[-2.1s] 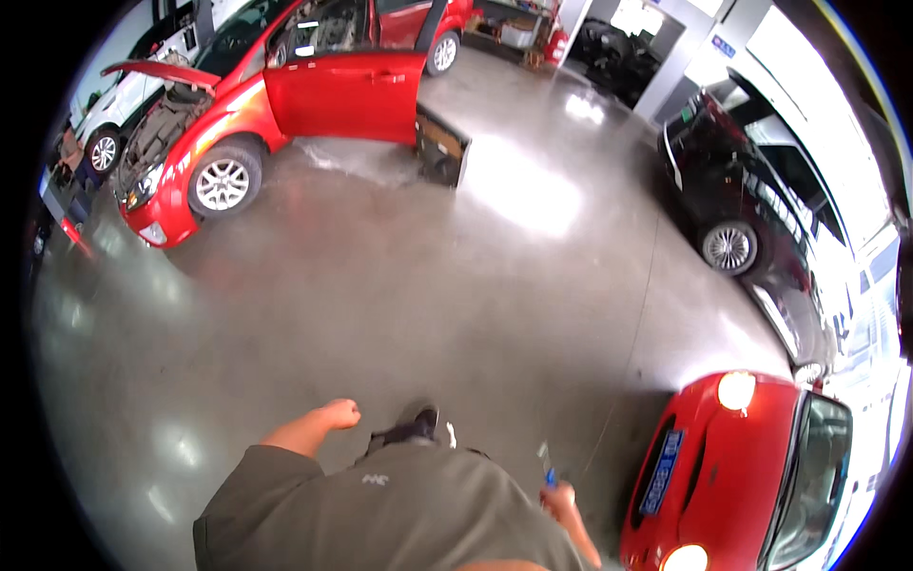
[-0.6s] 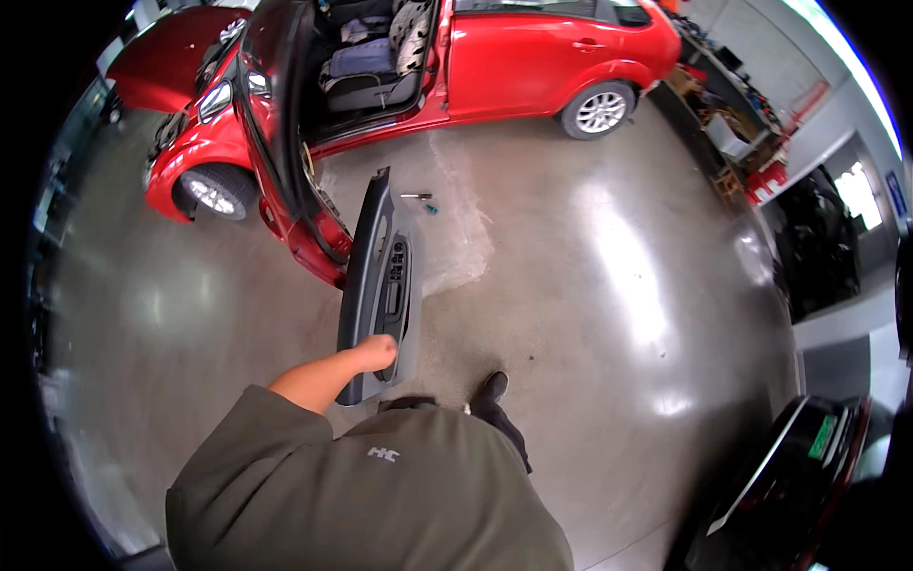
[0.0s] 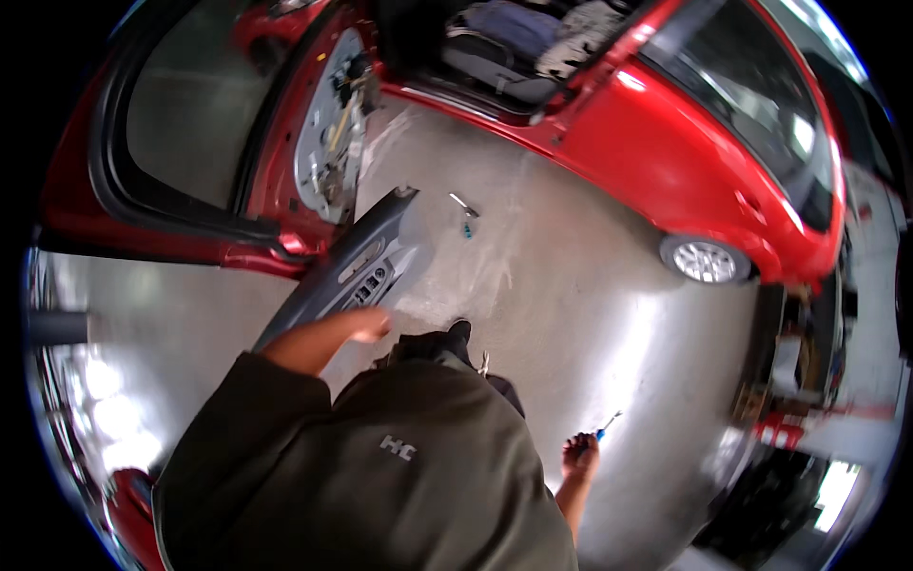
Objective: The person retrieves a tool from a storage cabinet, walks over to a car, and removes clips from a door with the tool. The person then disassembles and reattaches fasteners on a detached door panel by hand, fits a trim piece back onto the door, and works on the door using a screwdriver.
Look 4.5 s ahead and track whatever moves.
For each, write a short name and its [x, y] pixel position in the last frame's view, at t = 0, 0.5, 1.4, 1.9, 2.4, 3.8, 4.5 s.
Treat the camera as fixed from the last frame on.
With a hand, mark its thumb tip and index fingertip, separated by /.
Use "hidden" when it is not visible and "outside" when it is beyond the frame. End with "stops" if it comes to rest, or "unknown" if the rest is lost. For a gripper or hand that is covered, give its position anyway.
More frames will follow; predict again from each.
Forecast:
blue-handled clip pry tool: [603, 430] [602, 203] [464, 83] [398, 36] [341, 15] [324, 24] [322, 26]
left hand: [382, 333]/[378, 334] [398, 282]/[393, 284] [447, 249]/[444, 253] [466, 179]/[466, 184] [373, 106]/[374, 107] [318, 67]/[313, 72] [314, 67]/[310, 80]
right hand: [592, 433]/[588, 438] [605, 214]/[600, 222] [475, 80]/[475, 90] [408, 30]/[405, 33] [351, 7]/[343, 8] [333, 18]/[331, 17] [328, 22]/[329, 19]

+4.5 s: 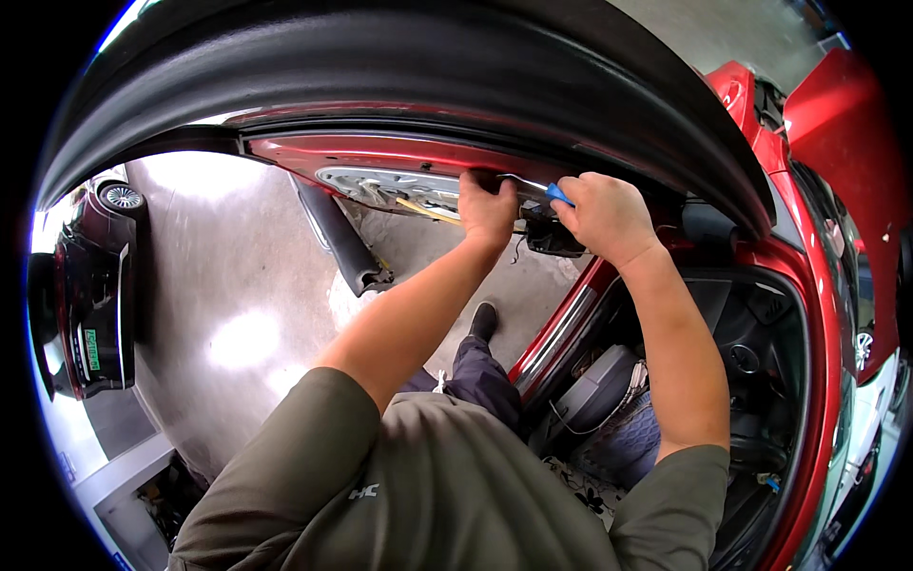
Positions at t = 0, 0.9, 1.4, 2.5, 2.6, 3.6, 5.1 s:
blue-handled clip pry tool: [549, 190] [551, 186] [544, 187] [529, 171] [530, 168] [549, 196] [469, 209]
left hand: [507, 179]/[489, 174] [507, 165]/[512, 172] [533, 199]/[543, 196] [578, 184]/[572, 172] [580, 186]/[573, 173] [537, 176]/[552, 183] [392, 191]/[402, 173]
right hand: [557, 201]/[572, 201] [554, 198]/[576, 196] [550, 196]/[568, 196] [577, 186]/[577, 188] [578, 186]/[578, 188] [566, 194]/[568, 188] [472, 230]/[478, 213]

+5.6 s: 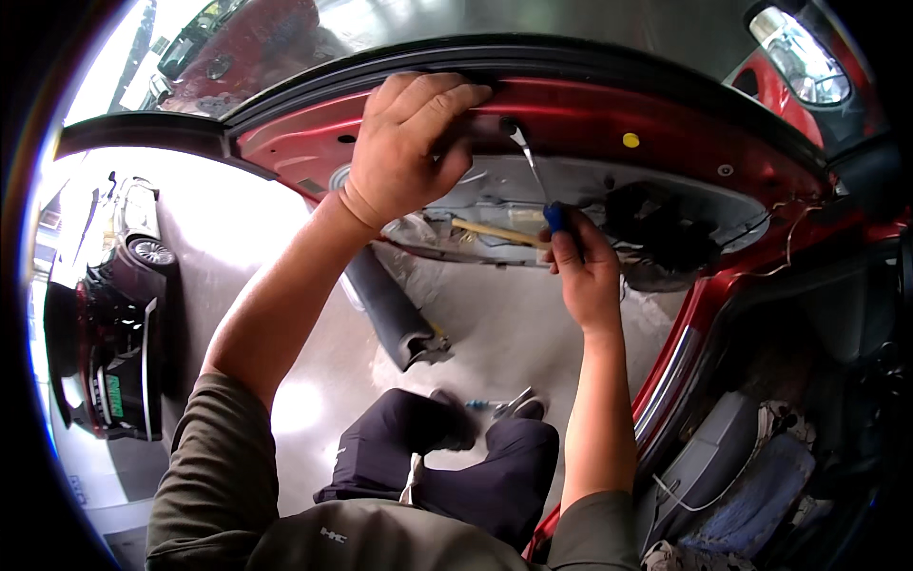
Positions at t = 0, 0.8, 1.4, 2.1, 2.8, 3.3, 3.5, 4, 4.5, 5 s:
blue-handled clip pry tool: [548, 203] [581, 157] [524, 177] [519, 165] [515, 155] [493, 315] [481, 323] [508, 349] hidden hidden
small black plastic clip: [508, 126] [508, 126] [508, 126] [508, 126] [534, 112] [480, 298] [449, 303] [429, 316] [424, 302] [459, 344]
left hand: [448, 140]/[479, 95] [495, 120]/[503, 102] [493, 120]/[503, 101] [510, 199]/[529, 209] [501, 184]/[504, 169] [445, 293]/[453, 256] [443, 306]/[451, 291] [433, 319]/[432, 307] [414, 308]/[426, 296] [449, 347]/[466, 340]
right hand: [556, 234]/[553, 213] [568, 190]/[584, 177] [504, 167]/[494, 185] [534, 87]/[488, 112] [575, 102]/[504, 137] [511, 290]/[485, 317] [475, 291]/[455, 310] [498, 334]/[498, 353] [585, 335]/[581, 339] [470, 333]/[462, 316]

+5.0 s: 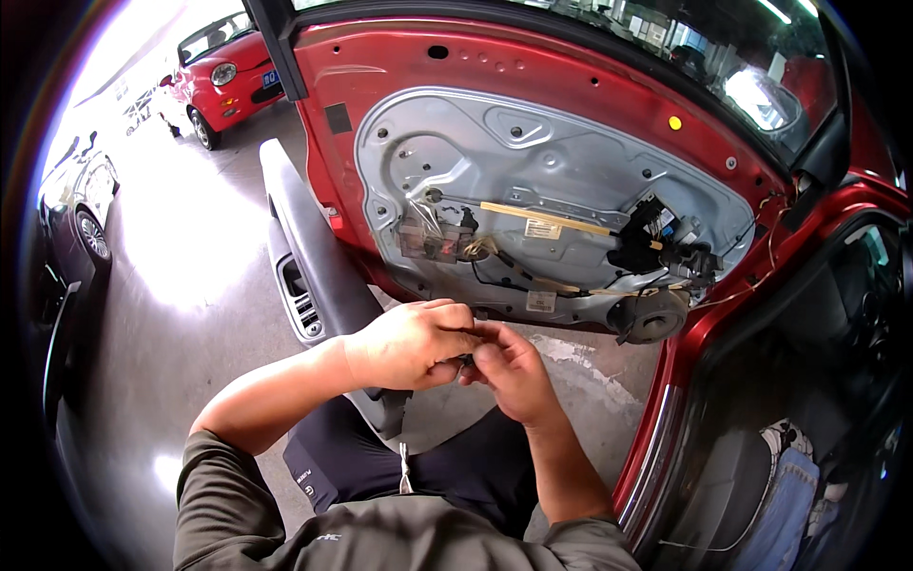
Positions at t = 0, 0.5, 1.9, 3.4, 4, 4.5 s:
gray door trim panel: [325, 285] [333, 296] [275, 340] [267, 376] [266, 381] [279, 377]
small black plastic clip: [465, 360] [463, 353] [275, 423] [355, 436] stops
left hand: [449, 364]/[479, 349] [296, 251]/[318, 231] [201, 279]/[217, 271] [204, 266]/[219, 263] [204, 267]/[221, 264] [282, 295]/[294, 303]
right hand: [480, 346]/[465, 330] [463, 352]/[455, 347] [269, 429]/[280, 423] [351, 441]/[350, 437] stops

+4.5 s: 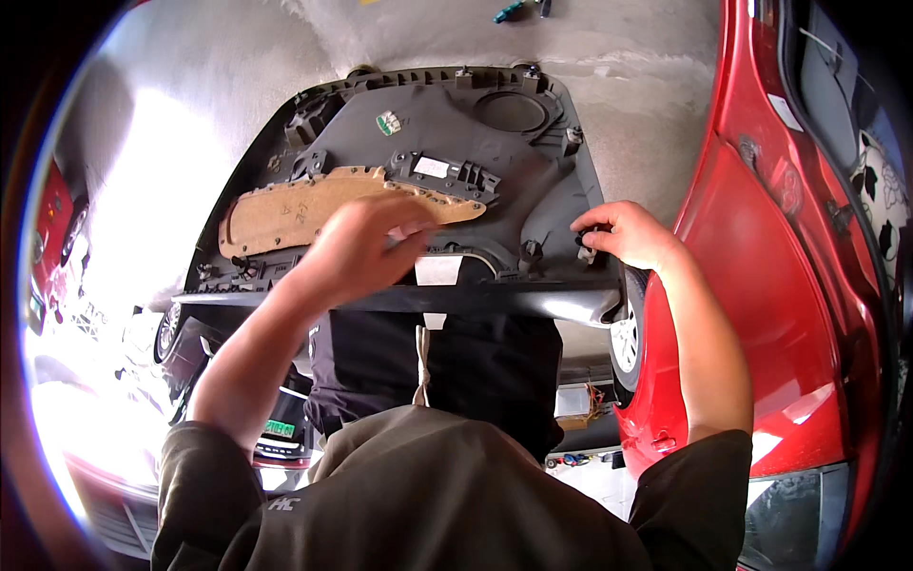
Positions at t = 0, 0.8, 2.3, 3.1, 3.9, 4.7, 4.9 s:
gray door trim panel: [407, 193] [407, 193] [425, 173] [427, 174] [425, 173] stops
small black plastic clip: [583, 237] [569, 229] [558, 236] [564, 241] [574, 246] hidden hidden
left hand: [419, 239]/[434, 222] [565, 241]/[566, 221] [551, 244]/[550, 227] [554, 248]/[555, 231] [566, 256]/[555, 237] [560, 252]/[554, 236] [557, 251]/[550, 234]
right hand: [586, 242]/[575, 230] [581, 238]/[585, 227] [595, 263]/[586, 249] [596, 263]/[586, 252] [598, 265]/[590, 252] [596, 264]/[590, 256] [594, 265]/[589, 260]

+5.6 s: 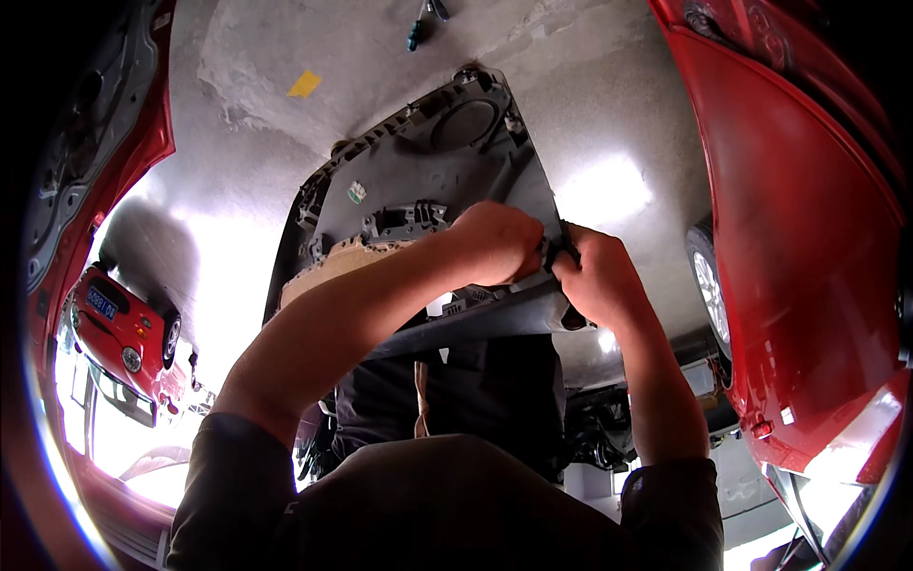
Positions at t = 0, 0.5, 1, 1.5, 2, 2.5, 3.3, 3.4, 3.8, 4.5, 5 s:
small black plastic clip: hidden hidden [534, 243] [536, 246] [537, 250] [401, 249] [416, 299] [417, 299] [421, 292] [521, 255] [521, 255]
left hand: [531, 259]/[516, 245] [542, 256]/[517, 257] [509, 258]/[512, 234] [519, 252]/[528, 241] [516, 251]/[521, 238] [398, 256]/[399, 245] [411, 308]/[414, 294] [409, 310]/[412, 296] [413, 307]/[413, 291] [514, 263]/[520, 244] [514, 267]/[520, 247]
right hand: [565, 256]/[562, 252] [565, 257]/[562, 252] [568, 256]/[561, 247] [568, 257]/[566, 250] [568, 256]/[566, 250] [571, 251]/[578, 252] [566, 259]/[574, 237] [566, 259]/[575, 237] [561, 259]/[572, 238] [556, 261]/[571, 244] [554, 259]/[572, 246]

